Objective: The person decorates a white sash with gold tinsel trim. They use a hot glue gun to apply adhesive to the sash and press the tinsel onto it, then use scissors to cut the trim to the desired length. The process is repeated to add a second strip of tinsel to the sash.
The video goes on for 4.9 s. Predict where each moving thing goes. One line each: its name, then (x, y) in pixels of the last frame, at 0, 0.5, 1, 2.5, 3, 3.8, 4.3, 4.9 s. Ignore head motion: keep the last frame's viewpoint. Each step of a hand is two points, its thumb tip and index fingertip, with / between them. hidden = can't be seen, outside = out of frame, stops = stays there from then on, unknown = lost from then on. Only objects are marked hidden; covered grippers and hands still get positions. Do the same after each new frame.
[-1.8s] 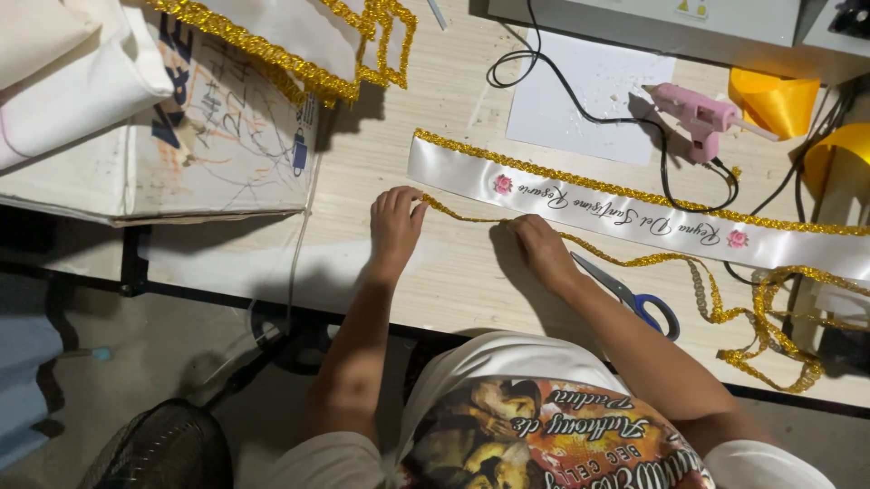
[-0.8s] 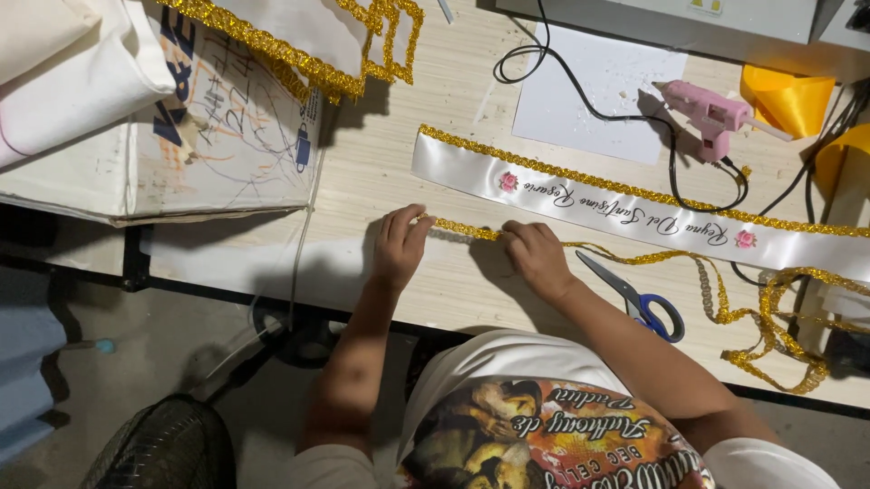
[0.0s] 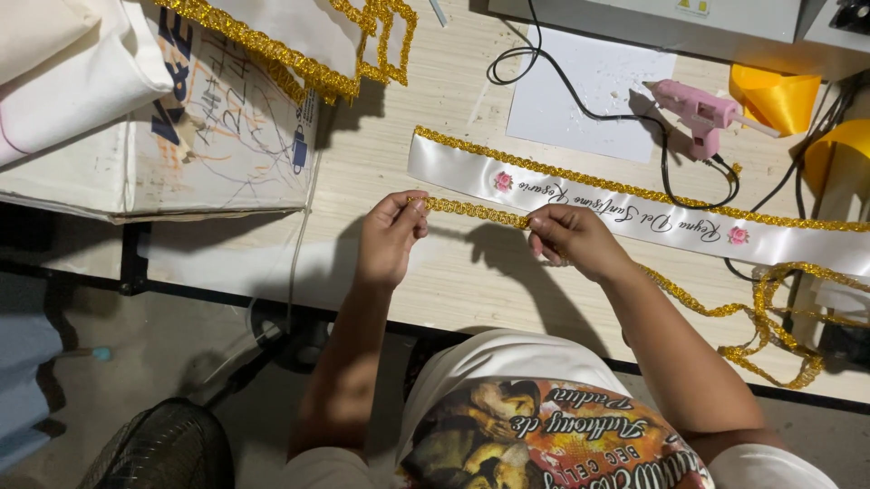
gold tinsel trim strip: (652, 276) (658, 271) (653, 245) (653, 242) (652, 244) (646, 242) (644, 247) (644, 249)
left hand: (417, 204)/(425, 197) (402, 199)/(408, 196) (419, 183)/(414, 181) (457, 208)/(455, 186) (455, 207)/(454, 186) (453, 208)/(453, 185) stops
right hand: (535, 220)/(528, 232) (541, 232)/(539, 236) (538, 213)/(540, 212) (533, 209)/(541, 208) (539, 209)/(543, 206) (533, 215)/(526, 203) stops

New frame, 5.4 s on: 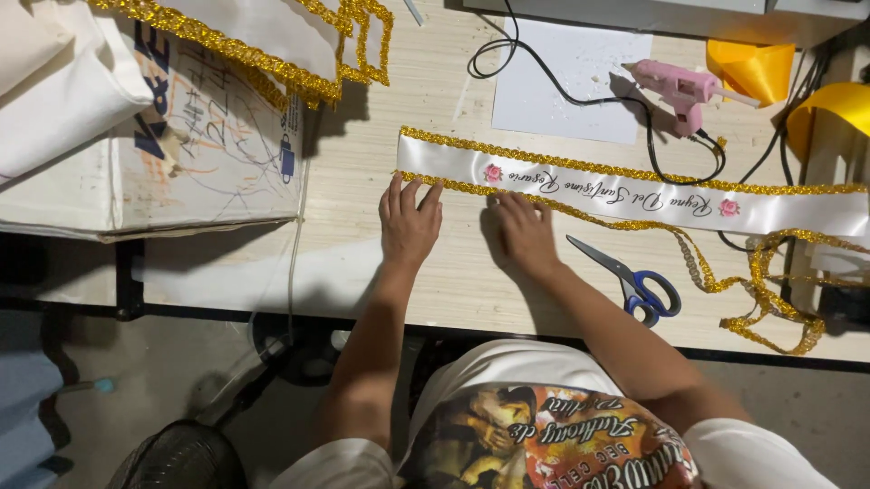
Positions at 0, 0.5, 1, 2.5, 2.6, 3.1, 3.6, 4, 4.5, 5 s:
right hand: (506, 230)/(497, 201) (490, 226)/(486, 200) (483, 221)/(481, 200) (491, 227)/(489, 201) stops

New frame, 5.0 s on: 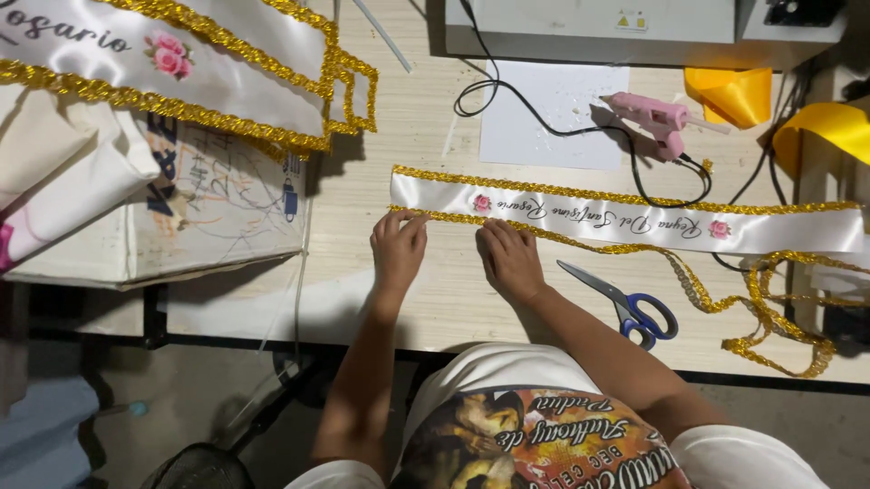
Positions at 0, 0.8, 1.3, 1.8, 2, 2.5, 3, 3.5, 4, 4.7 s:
gold tinsel trim strip: (620, 249) (624, 241) (651, 250) (652, 255) (645, 258) (596, 267) (587, 278) (577, 280) (577, 280) (579, 269)
white sash with lettering and roses: (618, 219) (618, 219) (618, 219) (606, 215) (592, 215) (585, 215) stops
left hand: (421, 229)/(420, 219) (440, 227)/(441, 210) (432, 212)/(428, 206) (419, 214)/(420, 201) (410, 205)/(404, 198) (496, 223)/(502, 224) (441, 205)/(450, 209) (465, 221)/(464, 220) (466, 232)/(467, 228) (489, 239)/(469, 229)
right hand: (485, 250)/(481, 227) (526, 233)/(518, 221) (565, 235)/(571, 226) (561, 235)/(565, 231) (565, 234)/(565, 228) (515, 254)/(509, 241) (658, 301)/(664, 294) (588, 359)/(588, 347) (668, 176)/(699, 156) (653, 131)/(672, 128)

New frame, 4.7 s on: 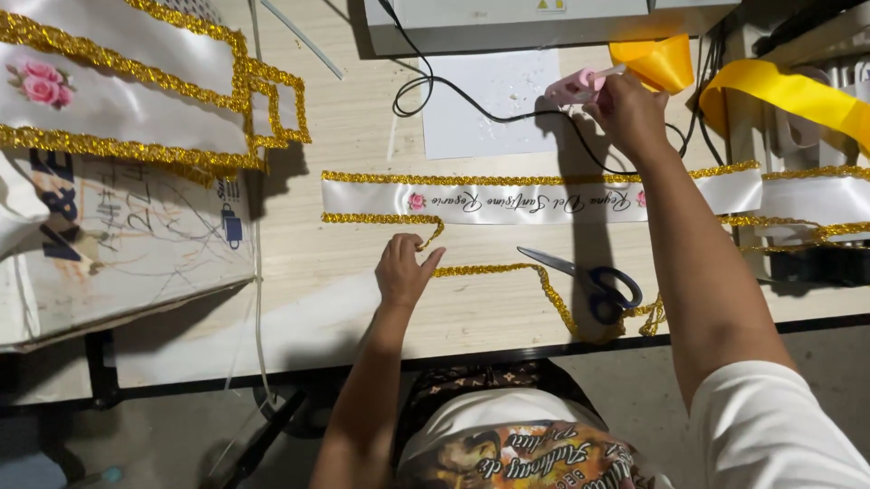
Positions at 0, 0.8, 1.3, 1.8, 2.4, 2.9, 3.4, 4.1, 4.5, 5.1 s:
gold tinsel trim strip: (536, 266) (513, 274) (514, 273) (513, 274) (514, 271) (515, 271) (523, 272) (535, 273) stops
pink hot glue gun: (582, 88) (487, 188) (466, 194) (459, 196) (455, 197) (463, 199) (489, 200) (523, 202) (538, 202) (557, 206)
left hand: (441, 250)/(418, 244) (412, 228)/(414, 218) stops
right hand: (588, 109)/(606, 103) (493, 207)/(494, 197) (469, 209)/(475, 199) (461, 208)/(472, 204) (458, 209)/(470, 205) (470, 210)/(480, 210) (493, 212)/(505, 209) (527, 213)/(537, 214) (546, 211)/(555, 212) (562, 220)/(579, 202)

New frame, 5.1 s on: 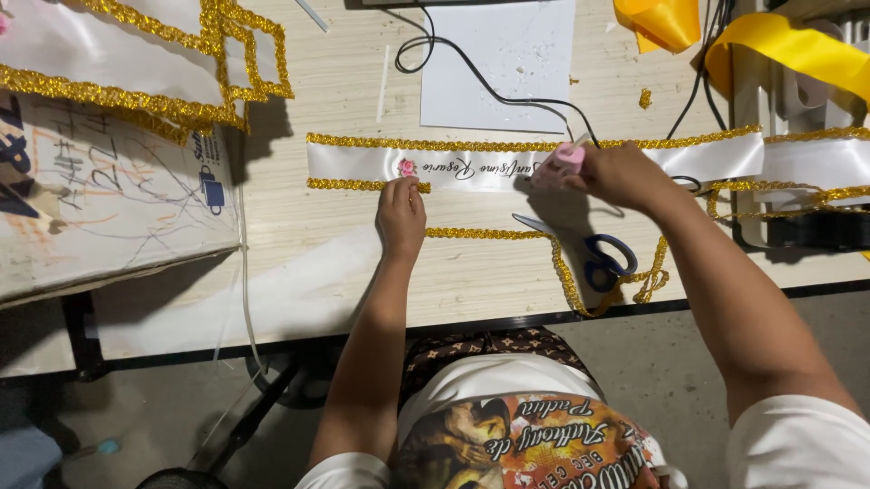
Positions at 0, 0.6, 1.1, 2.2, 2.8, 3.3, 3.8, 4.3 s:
gold tinsel trim strip: (538, 235) (545, 231) (541, 230) (529, 239) (511, 247) (536, 230) (537, 230) (521, 185)
pink hot glue gun: (561, 166) (612, 42) (597, 45) stops
left hand: (412, 187)/(414, 181) (415, 184)/(416, 177) (418, 184)/(416, 175) (418, 189)/(422, 180) (424, 201)/(430, 181) stops
right hand: (566, 181)/(583, 163) (605, 70)/(605, 62) (625, 108)/(639, 99) (433, 203)/(429, 210) (511, 206)/(509, 207) (535, 186)/(542, 191) (534, 185)/(543, 190) (531, 187)/(543, 176)

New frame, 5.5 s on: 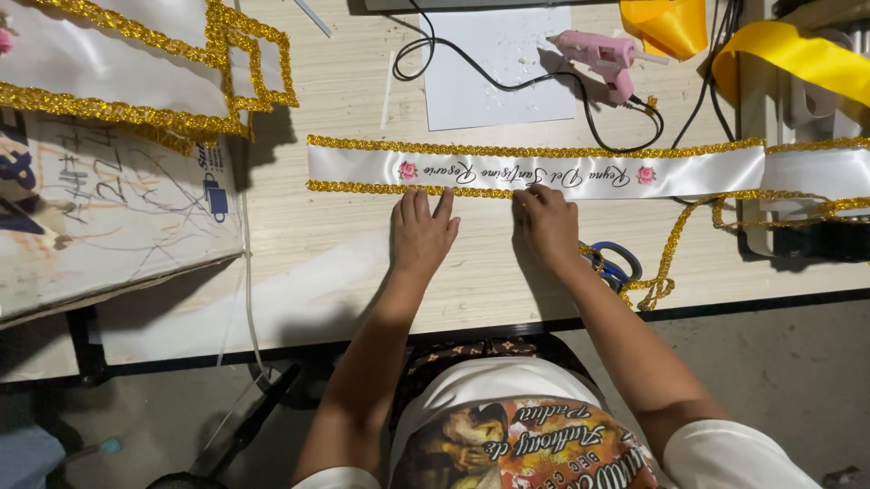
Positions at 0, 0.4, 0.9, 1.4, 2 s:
gold tinsel trim strip: (585, 250) (563, 226) (566, 225) (573, 226) (580, 220)
right hand: (526, 214)/(516, 193) (490, 226)/(480, 198) (488, 222)/(485, 198) (510, 217)/(507, 194) (466, 219)/(458, 198)

